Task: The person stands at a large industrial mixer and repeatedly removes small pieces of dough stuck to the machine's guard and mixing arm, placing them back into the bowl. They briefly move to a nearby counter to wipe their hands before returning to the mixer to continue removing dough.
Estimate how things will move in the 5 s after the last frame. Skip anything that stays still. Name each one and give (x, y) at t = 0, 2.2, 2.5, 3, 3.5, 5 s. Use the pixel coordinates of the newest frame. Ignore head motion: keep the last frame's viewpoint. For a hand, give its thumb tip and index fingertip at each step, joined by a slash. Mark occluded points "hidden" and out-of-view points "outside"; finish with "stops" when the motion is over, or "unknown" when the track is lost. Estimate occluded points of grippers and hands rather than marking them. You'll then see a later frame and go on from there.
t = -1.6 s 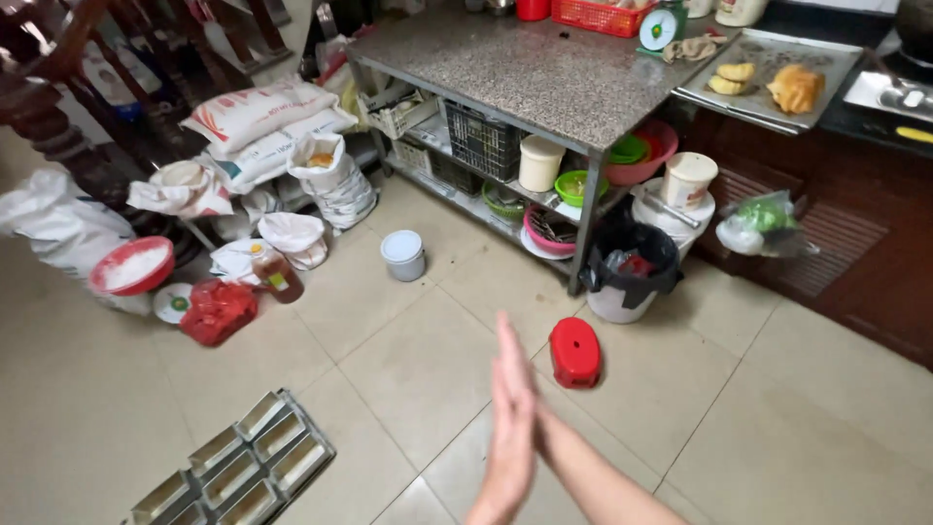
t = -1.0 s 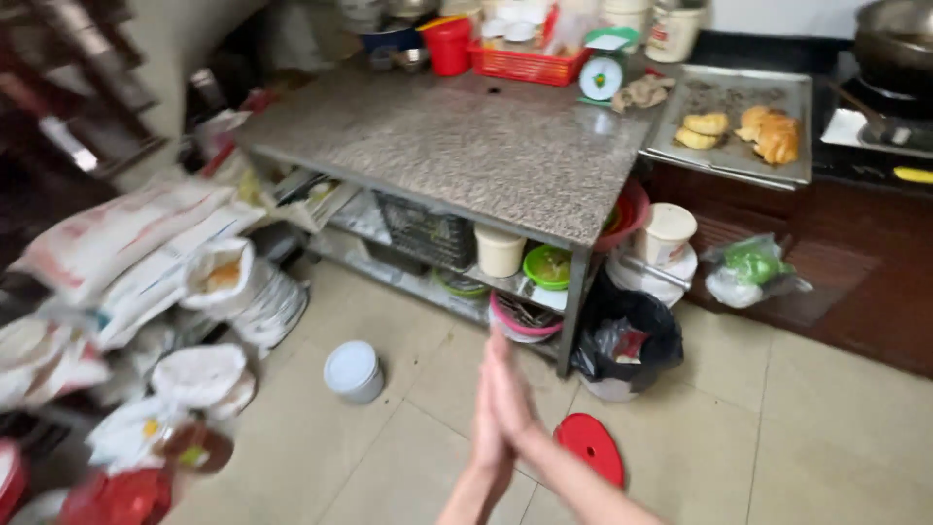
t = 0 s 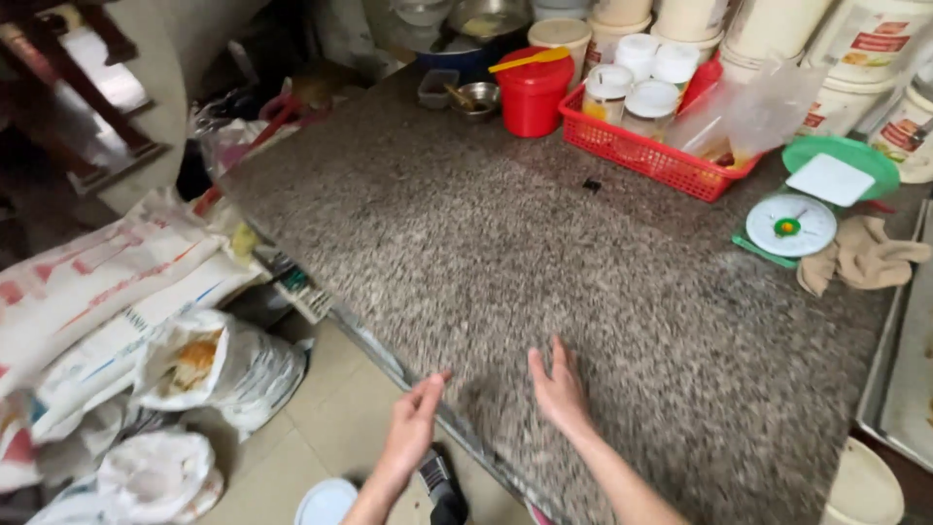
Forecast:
left hand: (437, 380)/(450, 375) (482, 101)/(468, 115) (448, 84)/(460, 96) (610, 276)/(610, 281) (656, 382)/(669, 348) (571, 273)/(578, 252)
right hand: (535, 350)/(555, 337) (563, 362)/(559, 329) (517, 292)/(546, 283) (597, 359)/(624, 345) (656, 377)/(682, 375) (538, 302)/(565, 281)

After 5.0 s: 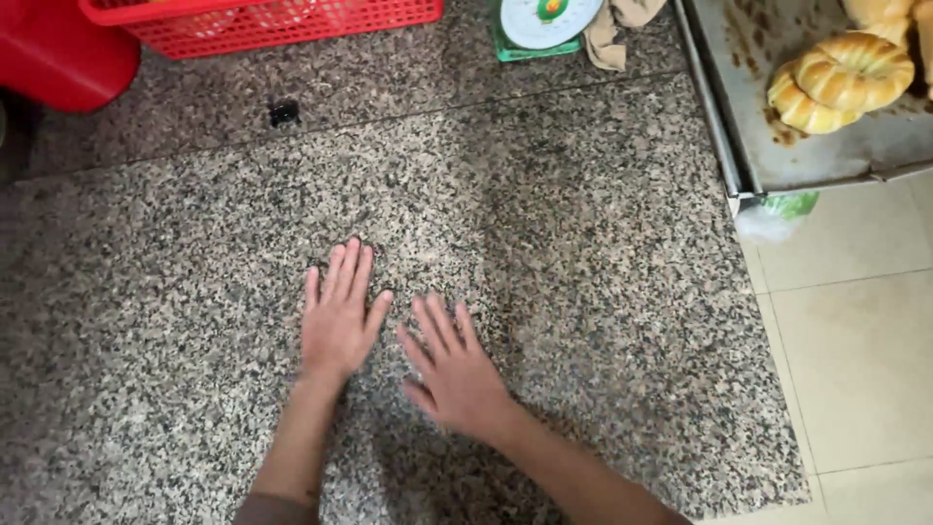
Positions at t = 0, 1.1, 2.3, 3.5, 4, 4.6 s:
left hand: (389, 291)/(367, 247) (385, 297)/(358, 256) (392, 359)/(379, 309) (607, 280)/(584, 217) (412, 345)/(404, 290) (490, 375)/(472, 317)
right hand: (393, 384)/(395, 321) (428, 402)/(417, 345) (482, 318)/(480, 255) (590, 331)/(606, 278) (503, 299)/(506, 241) (547, 419)/(526, 372)

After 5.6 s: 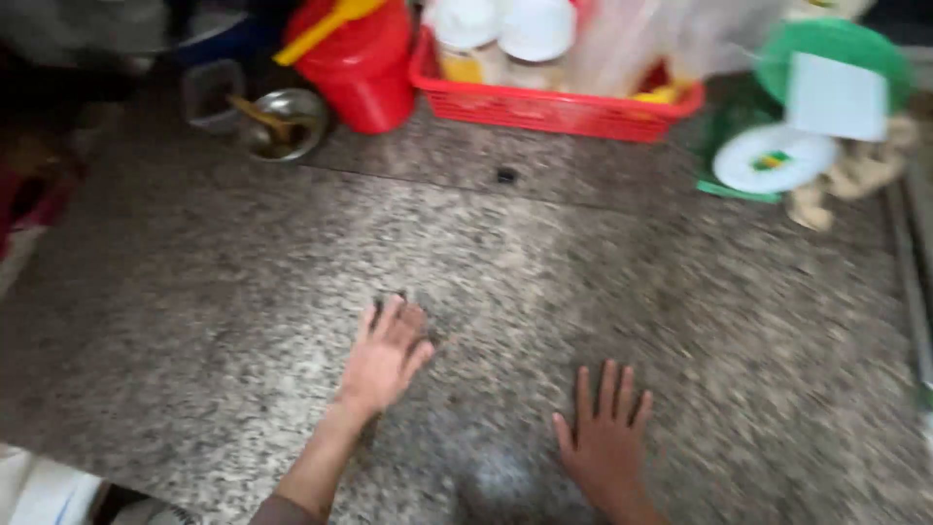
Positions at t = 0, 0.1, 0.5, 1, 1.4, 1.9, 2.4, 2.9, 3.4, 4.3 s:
left hand: (430, 350)/(422, 317) (375, 286)/(359, 255) (316, 139)/(282, 113) (294, 119)/(288, 112) (401, 211)/(427, 242) outside unknown
right hand: (556, 417)/(584, 371) (543, 406)/(570, 357) (558, 391)/(566, 357) (529, 406)/(559, 352) (583, 349)/(574, 334) outside outside unknown

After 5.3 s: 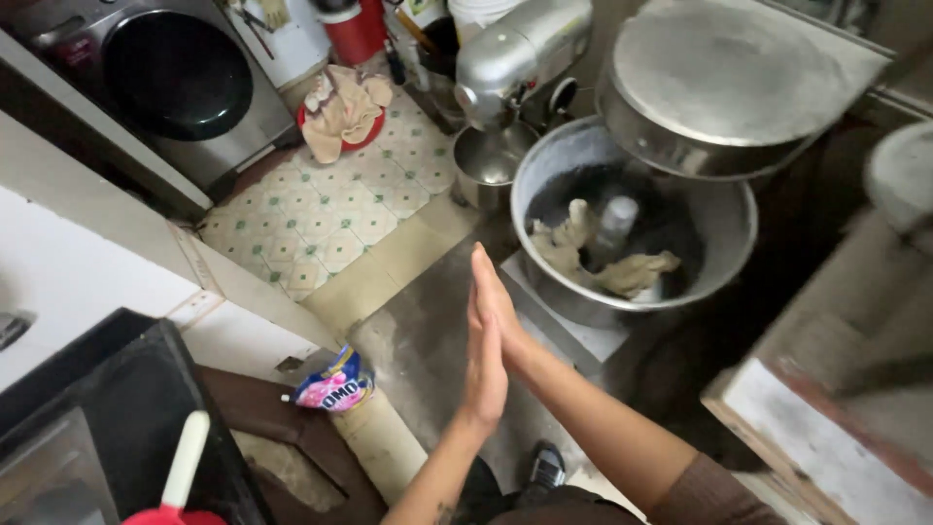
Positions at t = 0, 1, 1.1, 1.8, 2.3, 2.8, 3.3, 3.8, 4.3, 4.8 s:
small pinch of pale dough: hidden hidden hidden hidden hidden (574, 220) (539, 174) (554, 187) (612, 198) (632, 187)
small flat scrap of dough: hidden hidden hidden hidden hidden hidden hidden hidden (594, 149) (655, 90)
left hand: (490, 302)/(478, 262) (533, 154)/(550, 176) (529, 166)/(546, 190) (482, 169)/(491, 186) (465, 194)/(472, 211) (520, 184)/(530, 197) (535, 165)/(540, 166) (554, 177)/(557, 183) (593, 154)/(598, 147) (645, 90)/(652, 92)
right hand: (483, 258)/(483, 243) (526, 177)/(537, 184) (539, 196)/(549, 202) (563, 258)/(560, 266) (598, 320)/(599, 332) (586, 214)/(566, 231) (540, 182)/(559, 186) (553, 180)/(545, 196) (617, 200)/(602, 202) (632, 185)/(627, 188)

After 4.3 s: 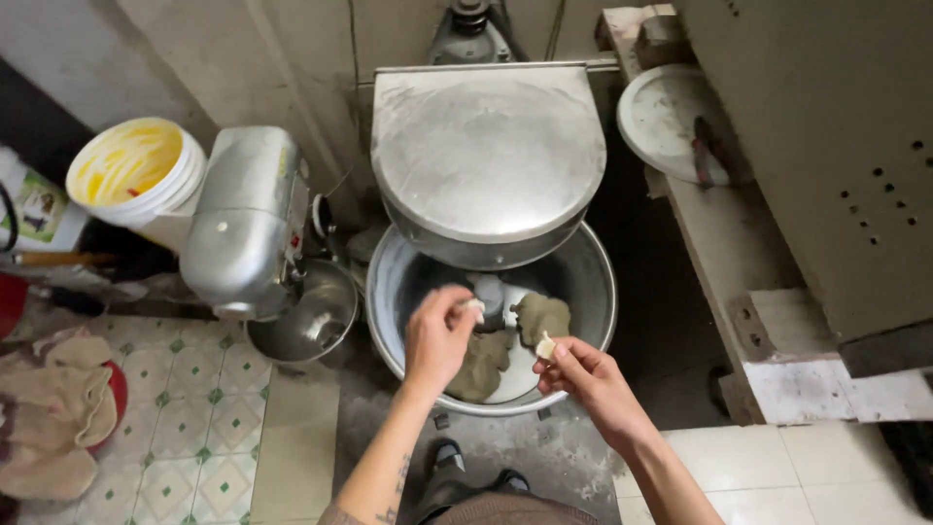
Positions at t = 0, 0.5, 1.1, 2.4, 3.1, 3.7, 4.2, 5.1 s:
small pinch of pale dough: (545, 347) (547, 319) (506, 313) (504, 325) (503, 324) (504, 325) (505, 328) (500, 317)
small flat scrap of dough: (474, 308) (478, 216) (469, 219) stops
left hand: (473, 310)/(471, 299) (464, 219)/(471, 216) (505, 310)/(509, 306) (494, 321)/(502, 317) (496, 324)/(505, 320) (494, 323)/(502, 321) (495, 322)/(503, 324) (495, 322)/(496, 310)
right hand: (555, 347)/(537, 355) (547, 319)/(541, 321) (505, 318)/(505, 313) (506, 329)/(506, 323) (505, 326)/(503, 327) (507, 327)/(505, 324) (513, 327)/(507, 326) (509, 319)/(511, 311)

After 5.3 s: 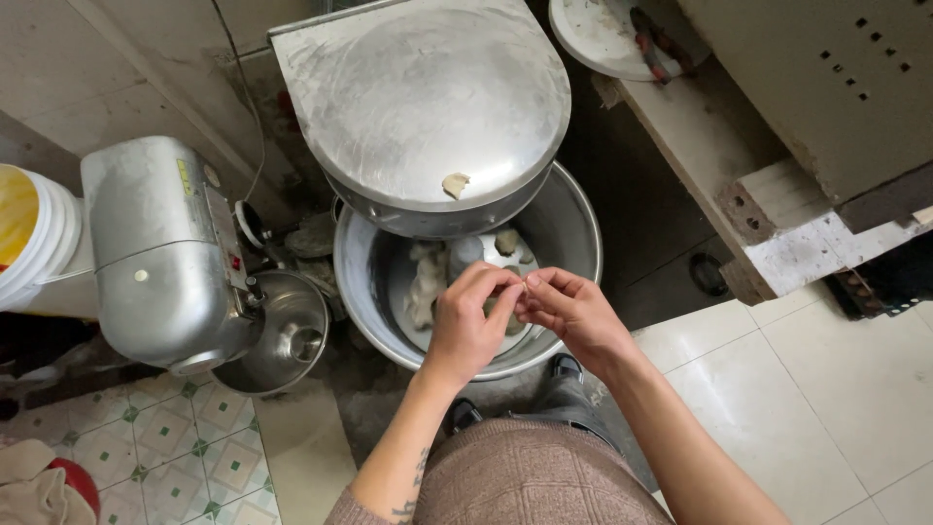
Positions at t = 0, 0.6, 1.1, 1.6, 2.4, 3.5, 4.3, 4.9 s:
small pinch of pale dough: (523, 283) (527, 279) (526, 282) (527, 282) (524, 284) (527, 284) (531, 288) (570, 305)
left hand: (518, 284)/(519, 283) (528, 287)/(525, 280) (519, 284)/(524, 281) (521, 285)/(527, 284) (516, 284)/(521, 272) (520, 286)/(520, 286) (525, 290)/(524, 289) (570, 316)/(574, 306)
right hand: (526, 276)/(520, 282) (532, 278)/(527, 270) (533, 276)/(526, 279) (532, 281)/(528, 282) (531, 282)/(524, 279) (531, 281)/(521, 284) (531, 285)/(525, 277) (565, 304)/(552, 296)

